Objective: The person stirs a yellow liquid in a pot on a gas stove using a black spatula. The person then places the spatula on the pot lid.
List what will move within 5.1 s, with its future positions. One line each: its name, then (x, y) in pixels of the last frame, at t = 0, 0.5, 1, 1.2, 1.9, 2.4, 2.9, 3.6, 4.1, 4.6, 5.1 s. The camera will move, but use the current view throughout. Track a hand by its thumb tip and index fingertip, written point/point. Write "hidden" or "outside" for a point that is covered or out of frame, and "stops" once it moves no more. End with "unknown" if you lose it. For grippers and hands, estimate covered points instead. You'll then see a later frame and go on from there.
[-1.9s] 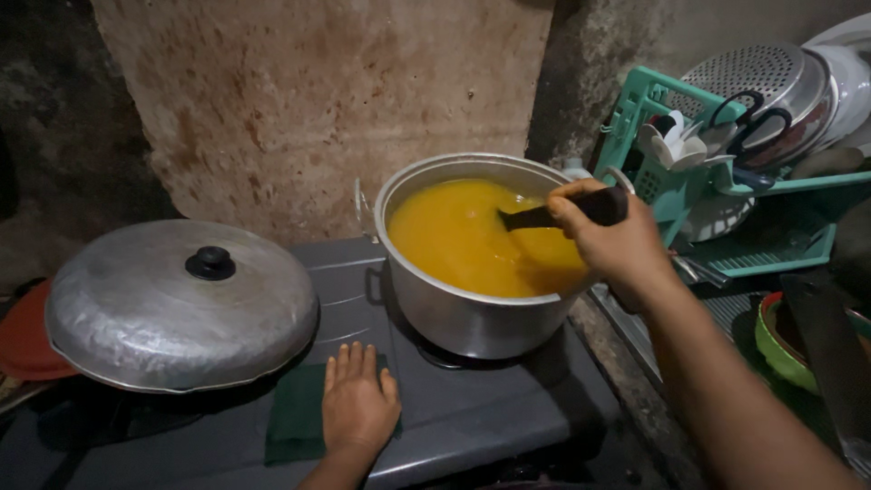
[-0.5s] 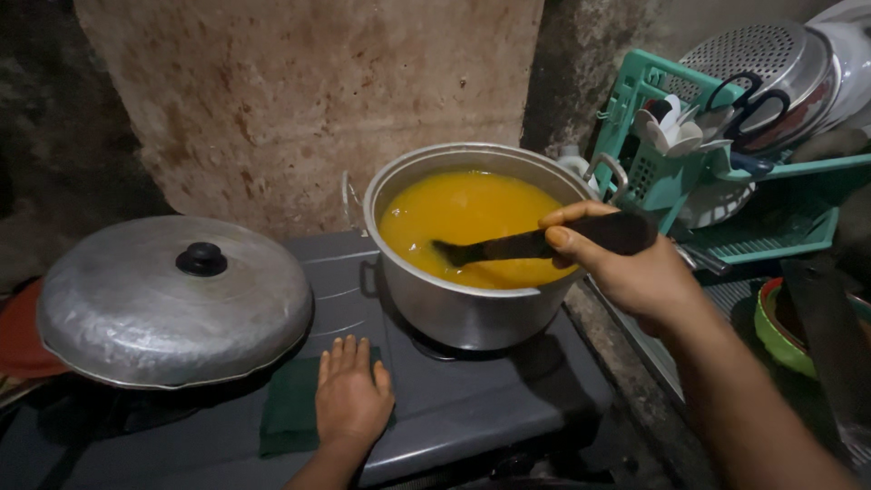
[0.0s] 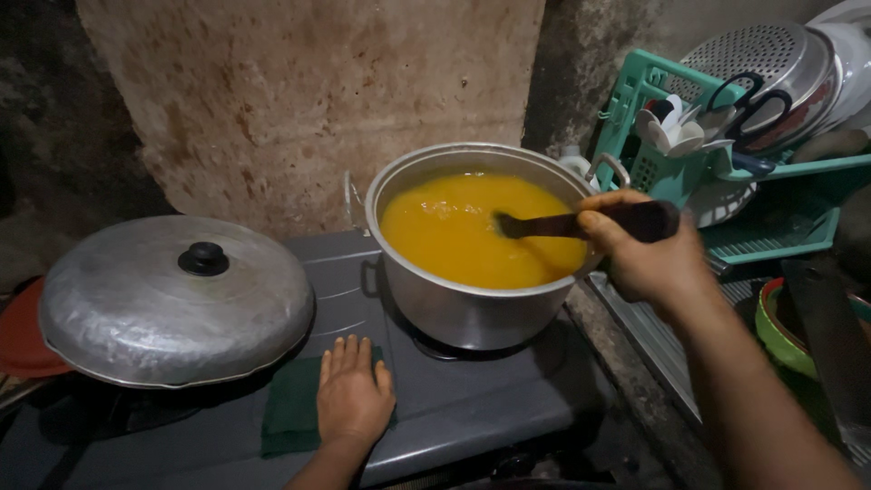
black spatula: (566, 225) (604, 224) (575, 241) (551, 248) (520, 259) (561, 242) (590, 235) (551, 246) (503, 259) (509, 254) (558, 234)
right hand: (584, 219)/(581, 210) (618, 218)/(614, 208) (590, 233)/(583, 231) (567, 237)/(561, 237) (541, 246)/(536, 243) (582, 233)/(578, 225) (595, 233)/(592, 225) (558, 240)/(556, 237) (512, 250)/(508, 248) (524, 247)/(520, 241) (570, 229)/(571, 220)

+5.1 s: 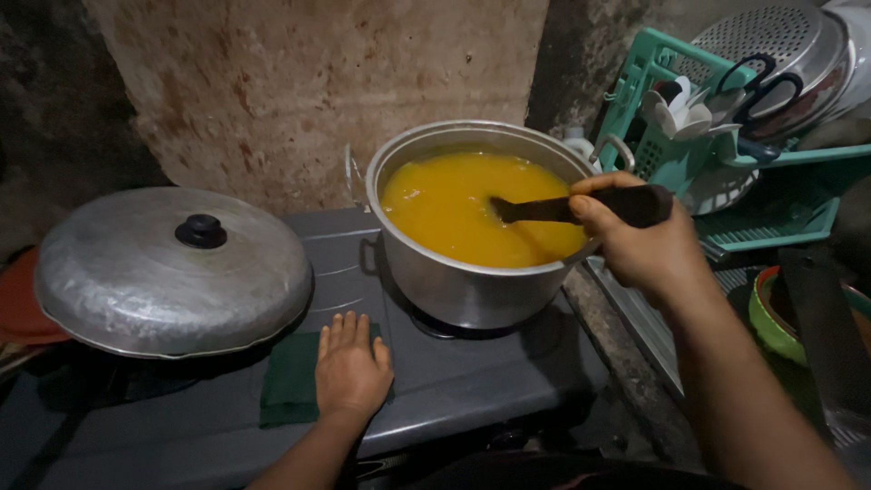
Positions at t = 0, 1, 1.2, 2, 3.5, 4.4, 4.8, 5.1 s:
black spatula: (562, 210) (549, 209) (523, 216) (514, 226) (559, 212) (528, 226) (569, 218) (600, 205)
right hand: (575, 204)/(575, 196) (553, 210)/(551, 203) (525, 215)/(522, 211) (531, 217)/(526, 213) (562, 210)/(559, 207) (551, 215)/(542, 212) (592, 210)/(580, 206) (611, 199)/(610, 191)

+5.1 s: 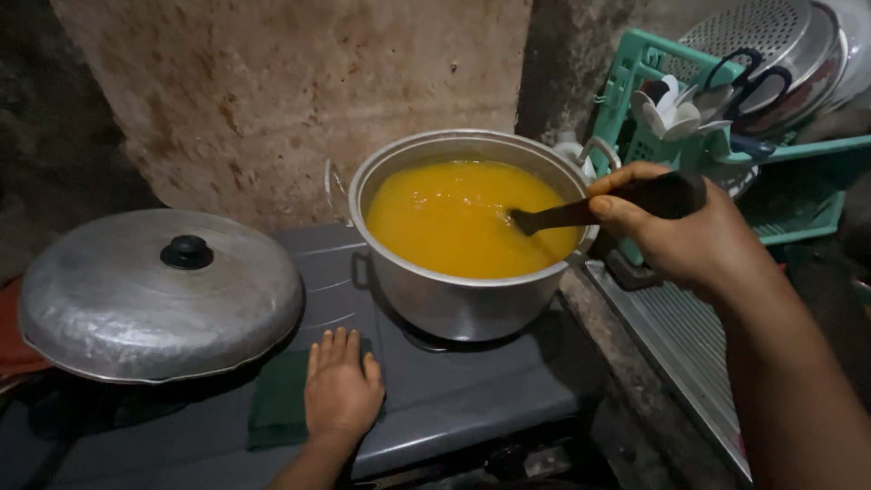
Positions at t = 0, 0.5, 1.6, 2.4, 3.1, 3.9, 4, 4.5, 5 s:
black spatula: (585, 211) (618, 184) (633, 172) (636, 176) (643, 177) (649, 176) (650, 177) (634, 181) (495, 215)
right hand: (595, 204)/(595, 196) (637, 185)/(629, 178) (662, 173)/(659, 167) (664, 178)/(661, 175) (671, 176)/(670, 174) (675, 177)/(676, 174) (677, 176)/(676, 174) (646, 226)/(638, 206) (495, 325)/(477, 285)

